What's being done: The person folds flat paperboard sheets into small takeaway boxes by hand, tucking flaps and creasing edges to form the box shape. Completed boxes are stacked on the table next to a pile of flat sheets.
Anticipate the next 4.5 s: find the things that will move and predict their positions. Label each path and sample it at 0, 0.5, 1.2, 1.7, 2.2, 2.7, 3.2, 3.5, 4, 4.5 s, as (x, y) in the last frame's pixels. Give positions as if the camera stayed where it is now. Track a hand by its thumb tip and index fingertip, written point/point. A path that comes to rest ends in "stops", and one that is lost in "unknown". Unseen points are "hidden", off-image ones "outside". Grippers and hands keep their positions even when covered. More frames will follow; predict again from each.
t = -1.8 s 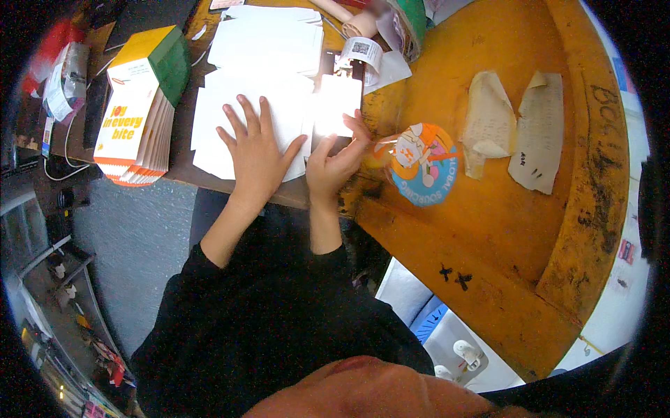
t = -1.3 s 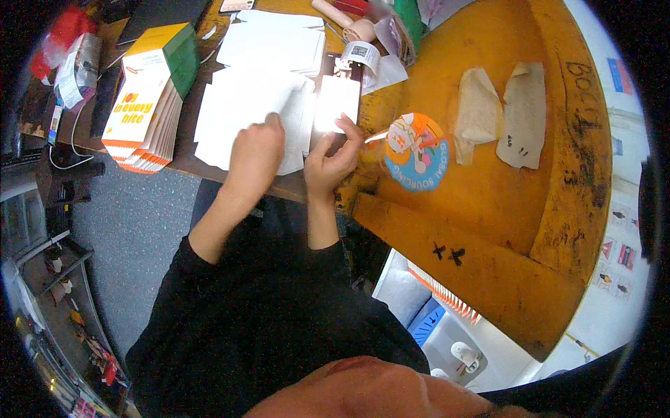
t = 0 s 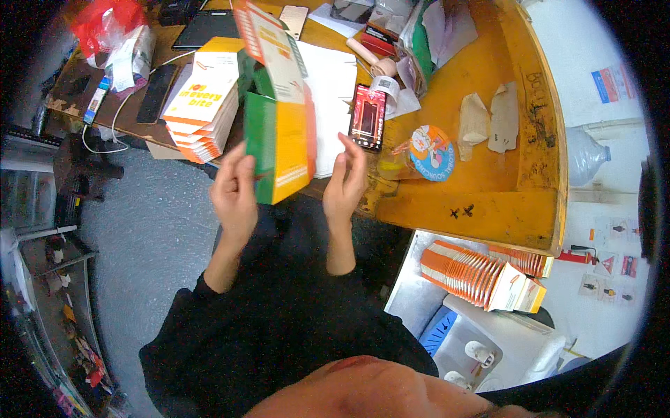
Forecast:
printed paperboard takeaway box: (278, 110) (261, 130) (219, 223) (212, 238) (208, 246) (168, 219) (152, 227) (185, 221) (187, 203) (194, 215)
left hand: (246, 160)/(246, 143) (244, 165)/(252, 146) (255, 221)/(242, 200) (228, 229)/(207, 207) (215, 225)/(188, 206) (193, 215)/(166, 207) (188, 218)/(160, 211) (228, 199)/(208, 182) (266, 200)/(256, 184) (229, 202)/(226, 189)
right hand: (339, 153)/(343, 137) (280, 206)/(279, 176) (289, 212)/(294, 201) (276, 224)/(281, 215) (271, 233)/(278, 223) (268, 232)/(257, 225) (321, 152)/(344, 119) (245, 218)/(254, 169) (272, 190)/(275, 165) (258, 205)/(257, 196)

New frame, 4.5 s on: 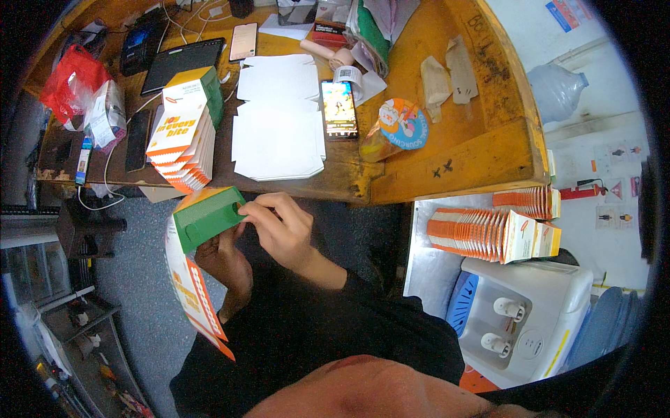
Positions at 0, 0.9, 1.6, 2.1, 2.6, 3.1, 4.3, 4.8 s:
printed paperboard takeaway box: (197, 240) (182, 248) (134, 237) (198, 249) (224, 163) (231, 197) (197, 201) (233, 205)
left hand: (227, 221)/(221, 210) (224, 236)/(215, 231) (151, 273)/(126, 268) (156, 311)/(121, 257) (257, 229)/(201, 193) (247, 214)/(241, 218) (239, 220)/(222, 211) (263, 226)/(246, 194)
right hand: (252, 216)/(248, 208) (240, 233)/(231, 229) (320, 131)/(341, 112) (267, 228)/(265, 221) (279, 221)/(269, 202) (283, 206)/(295, 191) (252, 232)/(242, 219) (281, 192)/(279, 165)

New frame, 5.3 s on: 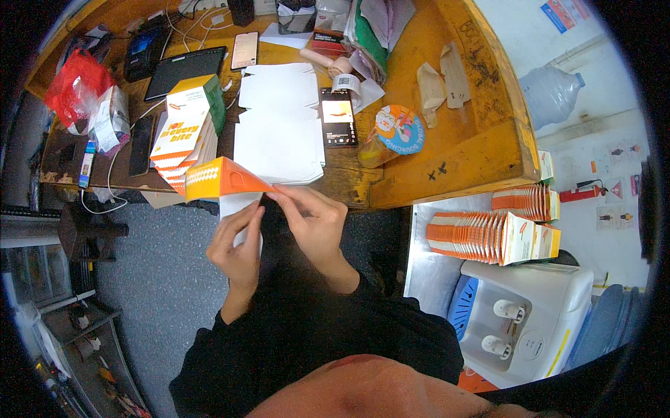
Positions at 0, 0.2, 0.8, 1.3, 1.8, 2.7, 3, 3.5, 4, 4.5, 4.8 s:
printed paperboard takeaway box: (230, 193) (215, 209) (208, 224) (203, 229) (218, 162) (194, 204) (198, 238) (187, 267) (266, 203) (248, 178) (252, 190)
left hand: (258, 214)/(253, 207) (242, 211)/(236, 204) (236, 217)/(224, 211) (235, 215)/(204, 198) (271, 209)/(266, 198) (251, 205)/(238, 193) (260, 223)/(243, 205) (254, 235)/(234, 210) (217, 245)/(220, 211) (267, 207)/(245, 190) (257, 200)/(248, 197)
right hand: (278, 197)/(276, 184) (264, 206)/(259, 195) (263, 213)/(247, 206) (271, 212)/(271, 208) (287, 184)/(284, 180) (279, 203)/(270, 192) (280, 207)/(271, 195) (265, 218)/(257, 197) (295, 206)/(304, 186) (287, 199)/(282, 187) (295, 188)/(288, 182)

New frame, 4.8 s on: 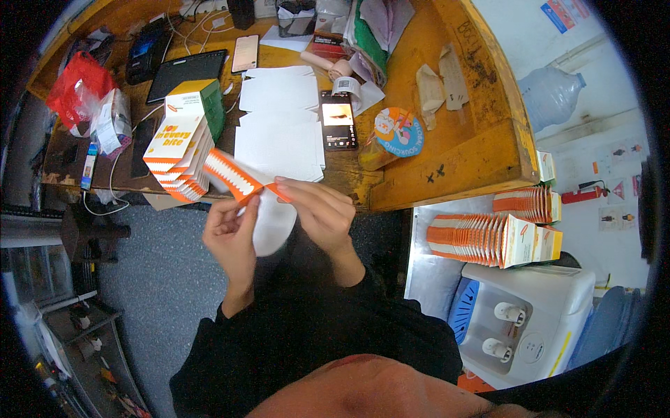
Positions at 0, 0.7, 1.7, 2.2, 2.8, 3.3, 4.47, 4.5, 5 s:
printed paperboard takeaway box: (251, 193) (237, 205) (223, 219) (232, 222) (245, 209) (270, 249) (237, 194) (234, 189) (197, 183)
left hand: (256, 203)/(247, 199) (260, 212)/(263, 203) (247, 215)/(227, 204) (237, 225)/(225, 214) (252, 213)/(269, 190) (217, 217)/(243, 195) (228, 220)/(221, 201) (225, 220)/(217, 201) (193, 213)/(185, 196)
right hand: (294, 191)/(287, 185) (285, 202)/(281, 194) (271, 225)/(261, 212) (310, 123)/(336, 104) (268, 194)/(271, 169) (274, 209)/(278, 206) (251, 242)/(243, 221) (254, 245)/(244, 223) (309, 126)/(332, 106)

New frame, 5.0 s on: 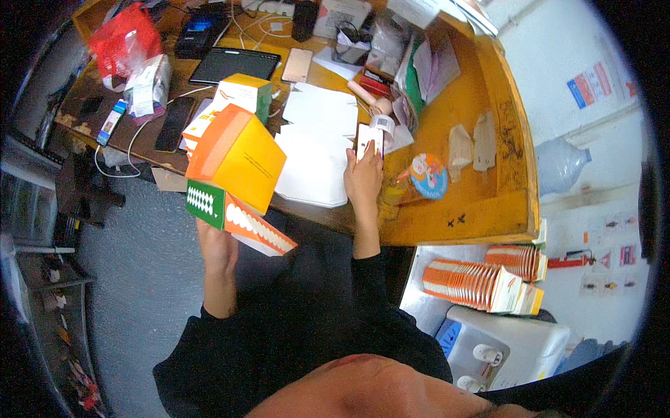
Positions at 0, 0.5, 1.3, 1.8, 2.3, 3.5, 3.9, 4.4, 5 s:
printed paperboard takeaway box: (237, 176) (242, 76) (231, 129) (230, 130) (234, 122) stops
left hand: (221, 203)/(215, 185) (234, 101)/(221, 81) (214, 141)/(199, 131) (252, 150)/(213, 131) (255, 148)/(213, 131) (254, 129)/(247, 102) (251, 112)/(246, 94) (158, 120)/(160, 113) (172, 163)/(173, 154)
right hand: (345, 153)/(369, 139) (261, 92)/(295, 50) (246, 134)/(249, 89) (222, 128)/(242, 93) (287, 203)/(296, 167) (302, 192)/(297, 174) (304, 191)/(299, 176) (313, 189)/(306, 181) (312, 188)/(311, 183)

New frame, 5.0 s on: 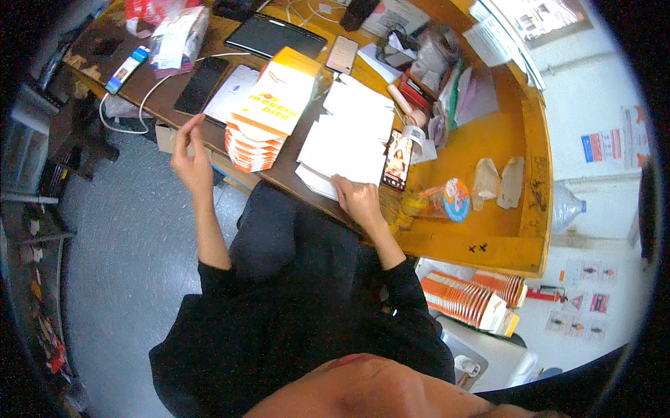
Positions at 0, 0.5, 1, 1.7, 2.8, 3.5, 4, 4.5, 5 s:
printed paperboard box sheet: (351, 136) (401, 133) (414, 196) (378, 251) (417, 247) (369, 154) (350, 148) (338, 144) (344, 148)
left hand: (196, 129)/(199, 119) (303, 174)/(299, 154) (380, 225)/(382, 192) (341, 229)/(334, 224) (354, 288)/(357, 276) (338, 242)/(347, 217) (334, 219)/(328, 218) (350, 223)/(352, 217) (354, 220)/(351, 207)
right hand: (338, 183)/(337, 178) (424, 179)/(422, 175) (388, 222)/(422, 198) (391, 246)/(396, 235) (418, 267)/(415, 235) (355, 212)/(356, 211) (353, 224)/(351, 222) (362, 226)/(366, 222) (358, 233)/(359, 221)

